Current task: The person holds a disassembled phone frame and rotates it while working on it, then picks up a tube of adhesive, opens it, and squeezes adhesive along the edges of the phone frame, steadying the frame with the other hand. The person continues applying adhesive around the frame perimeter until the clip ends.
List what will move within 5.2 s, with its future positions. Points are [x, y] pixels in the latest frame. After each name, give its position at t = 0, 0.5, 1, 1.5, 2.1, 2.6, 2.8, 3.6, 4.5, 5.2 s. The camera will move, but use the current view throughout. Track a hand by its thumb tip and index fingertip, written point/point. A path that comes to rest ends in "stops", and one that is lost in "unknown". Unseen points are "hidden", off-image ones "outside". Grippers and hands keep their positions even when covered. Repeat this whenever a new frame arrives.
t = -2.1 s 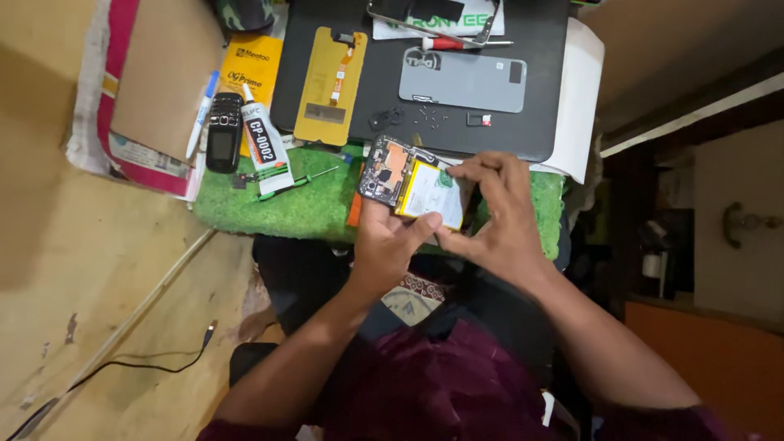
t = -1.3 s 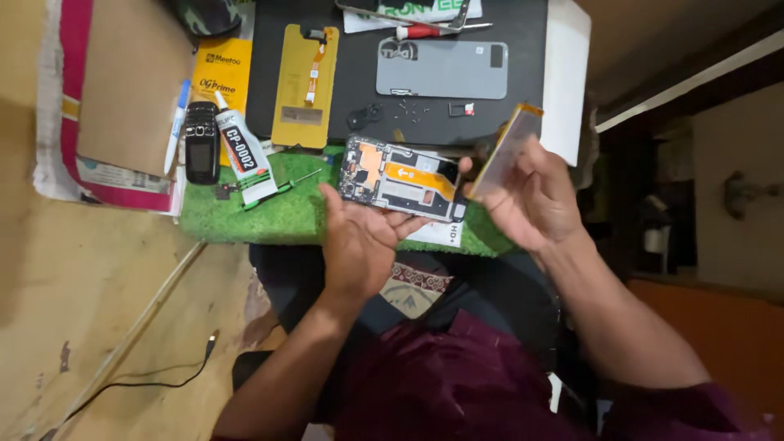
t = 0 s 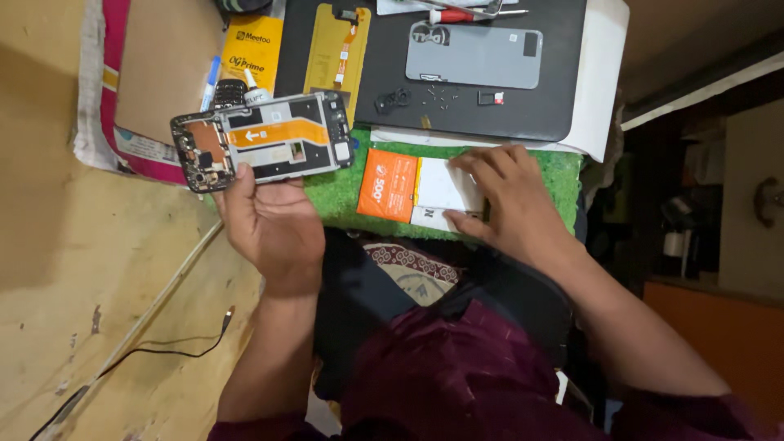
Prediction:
disassembled phone frame with orange flex cable: [263, 140] [263, 144] [416, 173] [436, 181] [480, 148] [465, 159] [449, 177] [451, 166] [440, 171] [413, 204]
white phone battery with yellow edges: [448, 185] [461, 179] hidden hidden [424, 209] stops
left hand: [243, 171]/[219, 130] [243, 171]/[209, 131] [394, 202]/[380, 157] [431, 218]/[422, 169] [421, 213]/[406, 153] [382, 194]/[367, 158] [324, 179]/[296, 155] [377, 190]/[360, 146] [362, 191]/[370, 146] [366, 168]/[377, 177]
right hand: [447, 220]/[454, 161] [455, 220]/[461, 148] [462, 250]/[485, 124] [465, 229]/[475, 147] [492, 196]/[528, 125] [479, 211]/[514, 124] [473, 222]/[505, 138] [466, 213]/[525, 146] [456, 222]/[482, 171] [436, 239]/[446, 201]

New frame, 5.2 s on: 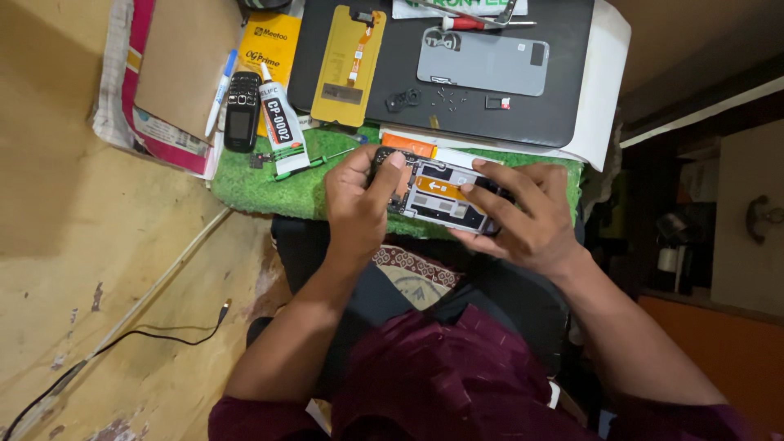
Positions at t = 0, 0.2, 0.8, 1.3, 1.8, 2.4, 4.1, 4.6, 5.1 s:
disassembled phone frame with orange flex cable: [439, 192] [440, 190] [432, 190] [419, 162] [396, 160] [377, 160] [348, 171] [340, 160] [341, 159]
black phone housing rim: [458, 7] [458, 7] [458, 7] [458, 7] [458, 7] outside [329, 52] stops
white pouch with green RONYEE lettering: [458, 6] [458, 6] [458, 6] [458, 6] [458, 6] [458, 6] [458, 6] outside outside
left hand: [398, 157]/[406, 166] [397, 157]/[407, 161] [388, 160]/[404, 153] [426, 206]/[431, 157] [404, 197]/[388, 122] [384, 201]/[379, 117] [336, 204]/[367, 120] [323, 181]/[365, 112] [326, 180]/[366, 111]
right hand: [457, 226]/[470, 190] [458, 227]/[471, 187] [456, 222]/[468, 184] [439, 212]/[478, 139] [456, 95]/outside [412, 7]/outside unknown

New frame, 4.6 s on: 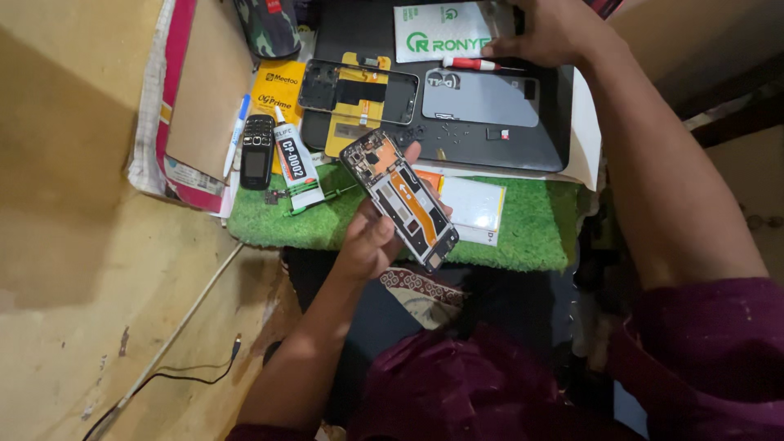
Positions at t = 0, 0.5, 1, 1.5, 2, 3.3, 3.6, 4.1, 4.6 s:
disassembled phone frame with orange flex cable: [399, 200] [398, 198] [401, 195] [421, 191] [419, 190] [464, 225] stops
white pouch with green RONYEE lettering: [453, 32] [456, 30] [458, 28] [475, 29] [496, 30] [469, 164] [463, 141] [476, 139] [475, 139]
left hand: [389, 221]/[410, 152] [389, 220]/[409, 151] [402, 218]/[406, 145] [432, 227]/[414, 154] [427, 222]/[398, 161] [496, 228]/[524, 140] [488, 172]/[526, 104] [489, 177]/[538, 106] [483, 170]/[530, 106]

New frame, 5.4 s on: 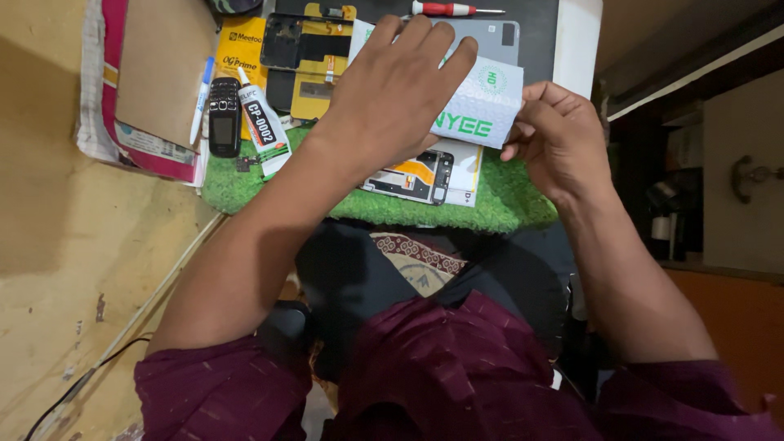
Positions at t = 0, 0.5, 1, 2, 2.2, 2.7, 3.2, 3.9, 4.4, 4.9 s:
disassembled phone frame with orange flex cable: [398, 175] [398, 175] [398, 175] [427, 136] [438, 143] [378, 181] [412, 173] [425, 162] stops
white phone battery with yellow edges: [463, 168] [463, 168] [463, 168] [463, 168] [463, 168] [448, 163] [502, 120] [497, 106] stops
white pouch with green RONYEE lettering: [441, 89] [435, 85] outside hidden hidden hidden hidden hidden hidden hidden
red and white screwdriver: [450, 10] [450, 10] [457, 11] [456, 28] stops
left hand: [430, 133]/[467, 41] [417, 104]/[457, 30] [439, 10]/outside [390, 105]/[382, 57] [385, 155]/[389, 100] [331, 174]/[337, 142] [369, 164]/[373, 134] [392, 207]/[382, 123] [407, 204]/[385, 133] [216, 138]/[209, 129]
right hand: [521, 101]/[516, 107] [512, 97]/[499, 93] [470, 176]/[472, 146] [483, 163]/[471, 144] [500, 143]/[478, 158] [453, 201]/[454, 155] [508, 150]/[525, 121] [480, 194]/[496, 150] [469, 199]/[482, 135] [481, 173]/[489, 147]

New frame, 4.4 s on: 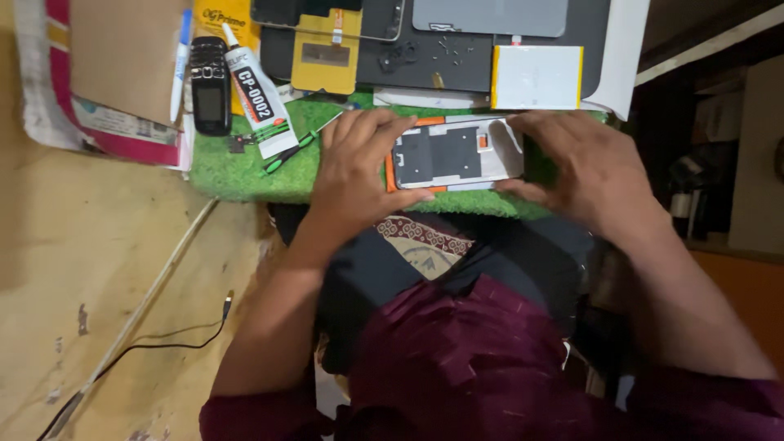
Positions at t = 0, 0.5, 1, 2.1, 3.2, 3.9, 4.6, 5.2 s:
disassembled phone frame with orange flex cable: [457, 153] [470, 178] stops
CP-0002 adhesive tube: [258, 98] [258, 98] [262, 104] [471, 211] [507, 180] [522, 152] [515, 154] [503, 175]
small white tube cap: [229, 36] [229, 36] [242, 36] [468, 149] [451, 174] [296, 127] [302, 140] [302, 140]
left hand: [434, 203]/[409, 118] [201, 125]/[192, 114] [256, 63]/[230, 7] [465, 167]/[474, 137] [471, 190]/[434, 164] [300, 128]/[299, 111] [485, 197]/[477, 160] [480, 173]/[473, 174]
right hand: [501, 194]/[520, 119] [523, 167]/[537, 138] [521, 165]/[534, 142] [469, 205]/[472, 208] [508, 193]/[521, 177] [523, 173]/[542, 160] [502, 172]/[501, 152] [493, 188]/[491, 164]

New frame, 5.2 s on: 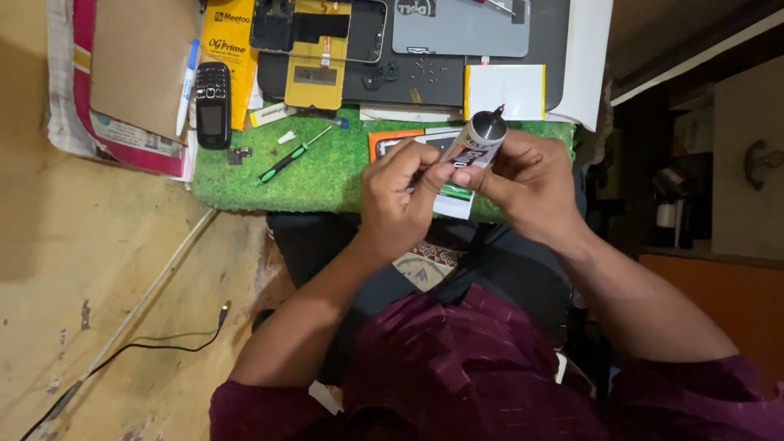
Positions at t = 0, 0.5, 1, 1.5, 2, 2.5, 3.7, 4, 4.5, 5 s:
CP-0002 adhesive tube: [467, 162] [471, 164] [460, 161] [461, 154] [448, 138] [458, 136] [461, 141] [462, 137] [459, 152] [459, 168]
left hand: [447, 162]/[441, 164] [456, 168]/[435, 188] [443, 164]/[441, 152] [442, 165]/[440, 147] [444, 167]/[443, 154] [445, 164]/[442, 166] [438, 164]/[452, 160] [447, 173]/[450, 156] [439, 170]/[442, 158] [432, 168]/[437, 154]
right hand: [460, 176]/[457, 154] [470, 167]/[461, 169] [471, 162]/[460, 152] [468, 164]/[457, 143] [463, 169]/[458, 127] [460, 161]/[455, 151] [467, 156]/[462, 149] [470, 165]/[462, 145] [470, 158]/[459, 136] [465, 165]/[455, 143]

